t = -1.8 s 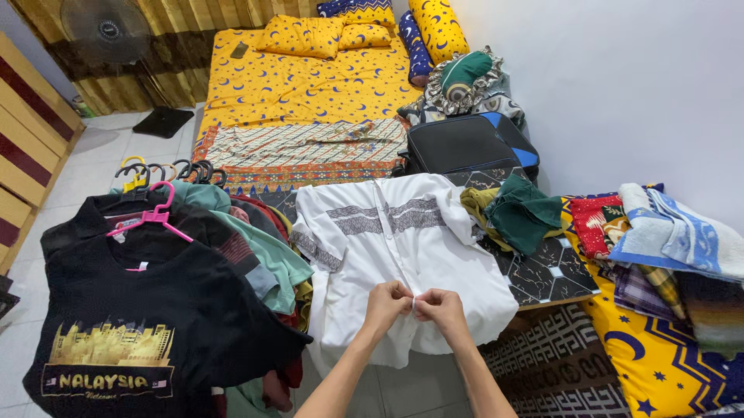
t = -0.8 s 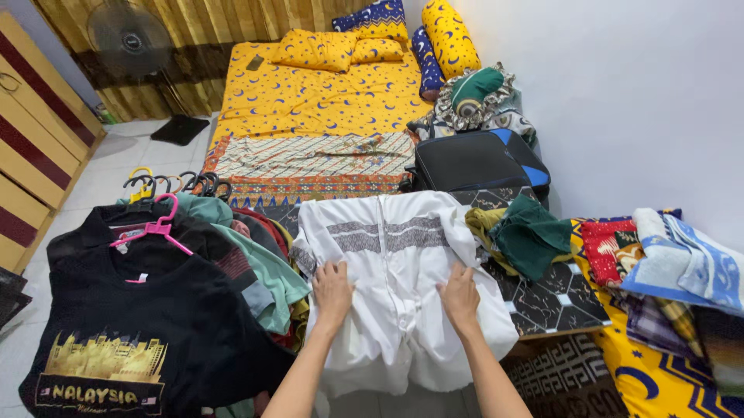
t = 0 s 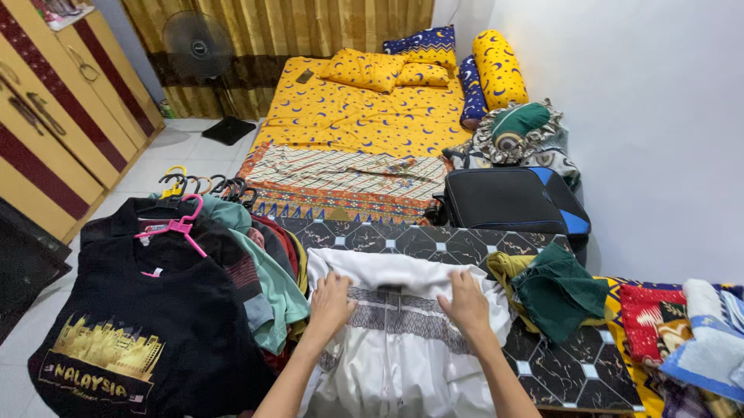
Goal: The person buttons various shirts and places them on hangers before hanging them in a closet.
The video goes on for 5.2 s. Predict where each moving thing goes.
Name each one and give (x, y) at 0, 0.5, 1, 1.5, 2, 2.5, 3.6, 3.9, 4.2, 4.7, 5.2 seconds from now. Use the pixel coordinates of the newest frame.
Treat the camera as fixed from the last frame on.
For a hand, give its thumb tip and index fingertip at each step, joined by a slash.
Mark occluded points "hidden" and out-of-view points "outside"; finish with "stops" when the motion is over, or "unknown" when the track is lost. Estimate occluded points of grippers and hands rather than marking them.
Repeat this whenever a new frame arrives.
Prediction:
white shirt with gray stripes on a black hanger: (401, 343) (409, 329) (314, 326) outside outside outside outside outside outside outside outside
left hand: (354, 305)/(349, 285) (363, 296)/(352, 260) (197, 269)/(187, 282) outside outside outside outside outside outside outside outside
right hand: (441, 299)/(452, 277) (435, 267)/(435, 262) (333, 207)/(339, 190) (3, 308)/(54, 283) outside outside outside outside outside outside outside

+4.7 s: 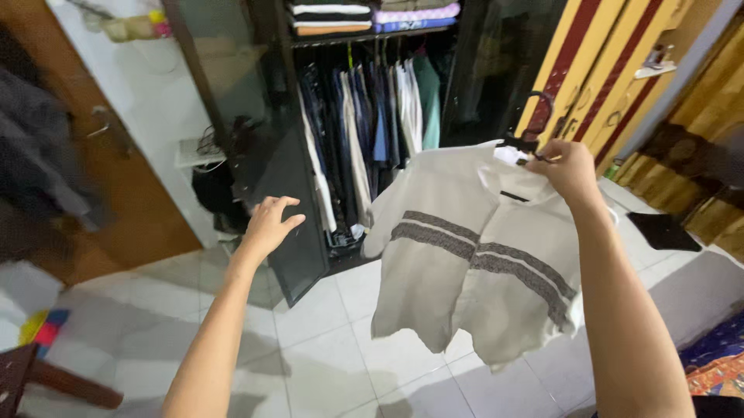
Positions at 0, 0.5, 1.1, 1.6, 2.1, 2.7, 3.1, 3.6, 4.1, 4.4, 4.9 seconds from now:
white shirt with gray stripes on a black hanger: (477, 255) (500, 232) (471, 172) (459, 147) (457, 146) (435, 132) (425, 126) (419, 116) (410, 130) stops
bunch of light-colored shirts on hangers: (408, 110) (408, 110) (408, 110) (408, 110) (387, 112) (387, 136) (382, 129) (378, 139) (383, 143) (388, 136) (391, 118)
left hand: (302, 218)/(296, 202) (357, 163)/(349, 142) (367, 135)/(363, 117) (388, 123)/(389, 110) (410, 126)/(410, 124) (395, 160)/(392, 162) (403, 110)/(394, 116) (398, 138)/(389, 130) (397, 154)/(395, 145) (404, 158)/(405, 156) (397, 100)/(389, 84)
right hand: (527, 168)/(538, 161) (544, 169)/(554, 167) (507, 151)/(514, 151) (499, 144)/(505, 145) (484, 155)/(487, 150) (468, 156)/(461, 145) (455, 149)/(450, 142) (434, 118)/(436, 104) (417, 109)/(418, 105) (408, 106)/(409, 104) (407, 101)/(410, 95)

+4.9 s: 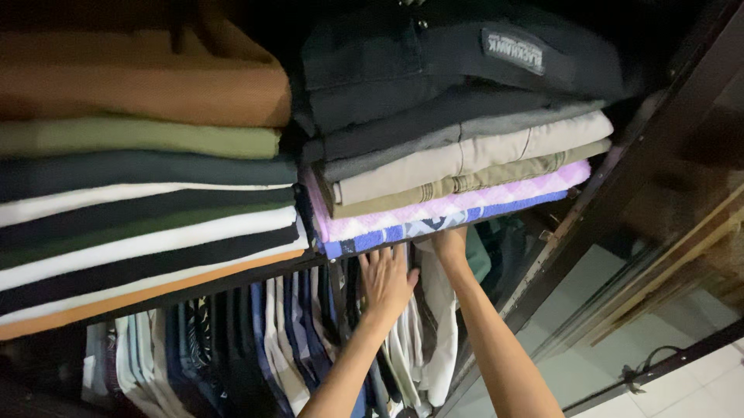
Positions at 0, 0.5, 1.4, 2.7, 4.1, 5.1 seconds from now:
white shirt with gray stripes on a black hanger: (439, 319) (434, 323) (425, 339) (425, 339) (425, 339) (449, 329)
mint green shirt: (477, 258) (477, 258) (477, 258) (464, 331) (448, 318) (458, 335)
left hand: (417, 270)/(400, 232) (424, 280)/(405, 243) (423, 274)/(441, 247) (415, 272)/(413, 262) (416, 274)/(405, 225) (392, 256)/(374, 220)
right hand: (433, 218)/(439, 206) (417, 212)/(417, 202) (473, 256)/(475, 236) (478, 243)/(479, 246) (421, 241)/(425, 226) (430, 236)/(437, 222)

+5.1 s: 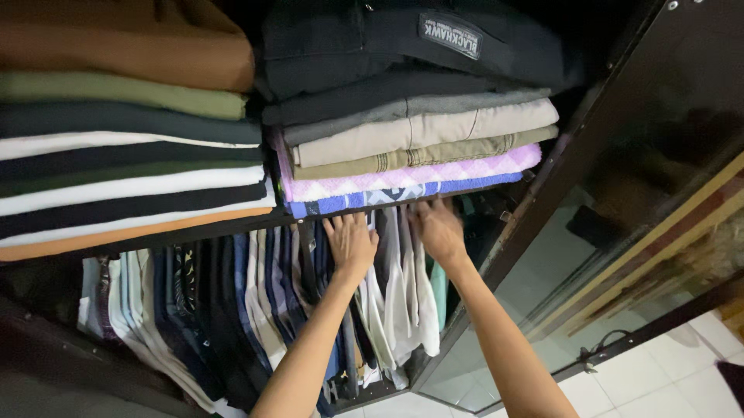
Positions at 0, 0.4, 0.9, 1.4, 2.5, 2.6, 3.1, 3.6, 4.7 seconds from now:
white shirt with gray stripes on a black hanger: (422, 296) (412, 300) (425, 304) (418, 307) (400, 279) stops
bunch of light-colored shirts on hangers: (381, 302) (384, 305) (390, 304) (394, 306) (378, 282) stops
left hand: (376, 234)/(361, 199) (389, 244)/(379, 205) (366, 235)/(354, 211) (378, 240)/(365, 211) (384, 244)/(368, 203) (383, 250)/(370, 207) (346, 313)/(332, 250) outside unknown
right hand: (412, 216)/(419, 204) (409, 226)/(408, 200) (402, 225)/(408, 214) (381, 237)/(382, 214) (406, 237)/(417, 195) (406, 242)/(422, 198) (412, 330)/(448, 269) outside unknown

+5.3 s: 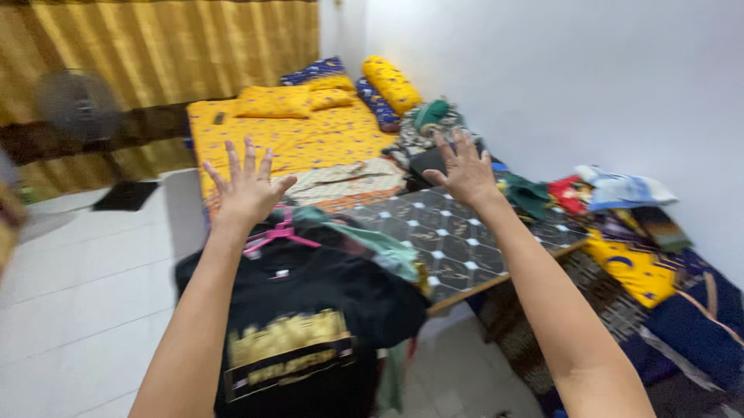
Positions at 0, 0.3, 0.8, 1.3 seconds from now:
left hand: (293, 179)/(267, 147) (396, 169)/(377, 142) (447, 165)/(433, 145) (474, 180)/(462, 165)
right hand: (424, 173)/(437, 131) (532, 174)/(555, 141) (539, 191)/(558, 170) (507, 205)/(516, 184)

